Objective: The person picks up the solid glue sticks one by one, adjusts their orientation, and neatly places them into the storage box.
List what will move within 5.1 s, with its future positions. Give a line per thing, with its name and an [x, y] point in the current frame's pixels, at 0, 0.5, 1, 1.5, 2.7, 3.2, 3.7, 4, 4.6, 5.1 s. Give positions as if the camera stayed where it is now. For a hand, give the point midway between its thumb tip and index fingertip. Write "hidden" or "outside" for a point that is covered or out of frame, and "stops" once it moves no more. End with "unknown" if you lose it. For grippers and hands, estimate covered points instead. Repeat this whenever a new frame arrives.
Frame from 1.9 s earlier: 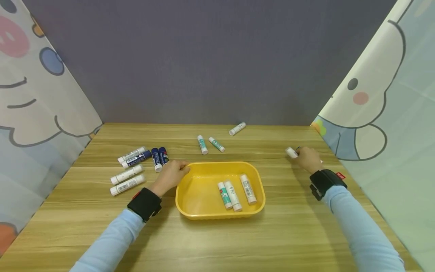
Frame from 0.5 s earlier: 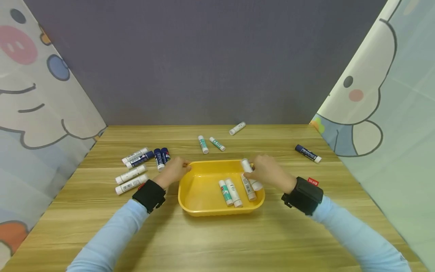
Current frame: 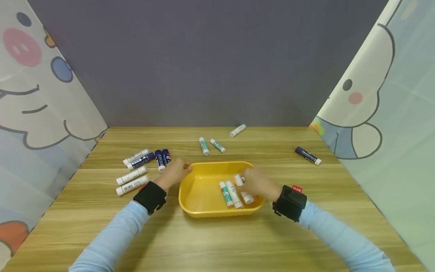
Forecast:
dark blue glue stick: [308, 156] [308, 156] [308, 156] [308, 156] [308, 156] [308, 156] [308, 156] [307, 155] [302, 159] [300, 159]
right hand: [240, 191] [238, 194] [237, 194] [237, 192] [254, 161] [282, 157] [302, 155] [308, 160] [301, 161] [301, 160]

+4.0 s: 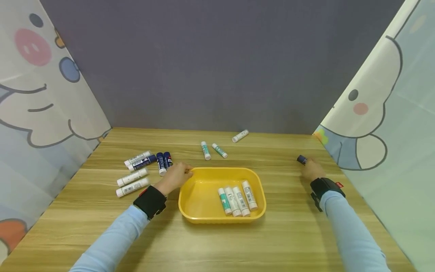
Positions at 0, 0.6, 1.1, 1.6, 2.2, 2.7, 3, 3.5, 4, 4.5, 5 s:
dark blue glue stick: [309, 164] [304, 167] [302, 167] [301, 169] [293, 165] [262, 173] [252, 186] [250, 195] hidden hidden hidden
right hand: [311, 168] [304, 169] [303, 168] [301, 171] [291, 165] [258, 166] [245, 181] [244, 188] [248, 189] [248, 194] [248, 203]

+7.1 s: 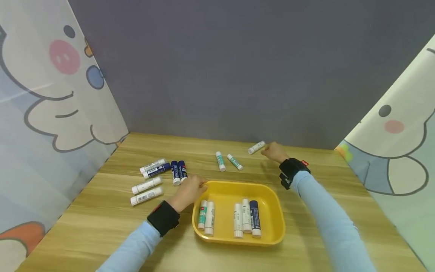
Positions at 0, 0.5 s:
right hand: [267, 155] [260, 150]

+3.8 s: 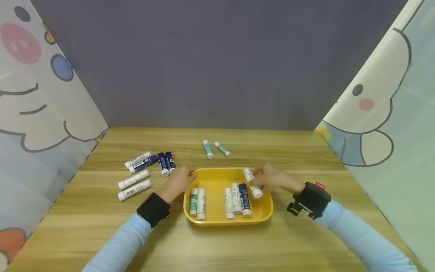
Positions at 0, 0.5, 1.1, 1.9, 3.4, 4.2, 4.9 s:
white glue stick: [252, 183] [255, 193] [255, 196] stops
right hand: [251, 183] [252, 196] [250, 199] [249, 196] [231, 149] [224, 140] [224, 150]

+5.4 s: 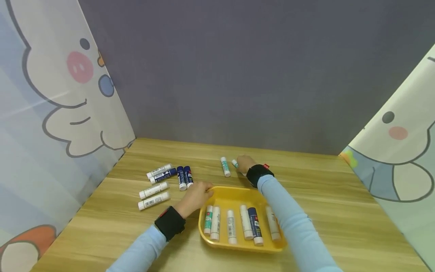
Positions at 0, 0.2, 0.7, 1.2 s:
green and white glue stick: [239, 167] [239, 167] [239, 165] [245, 152]
right hand: [239, 171] [241, 170] [239, 167] [248, 156]

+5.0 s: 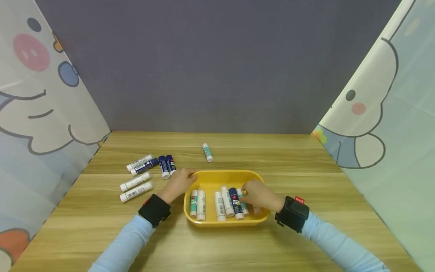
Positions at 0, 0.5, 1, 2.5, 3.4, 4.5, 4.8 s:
white glue stick with barcode: [137, 191] [137, 191] [137, 191] [137, 191] [138, 190] [149, 184] [162, 182]
left hand: [196, 178] [196, 173] [185, 176] [131, 190] [134, 193] [148, 186] [161, 187]
right hand: [241, 203] [243, 188] [244, 173] stops

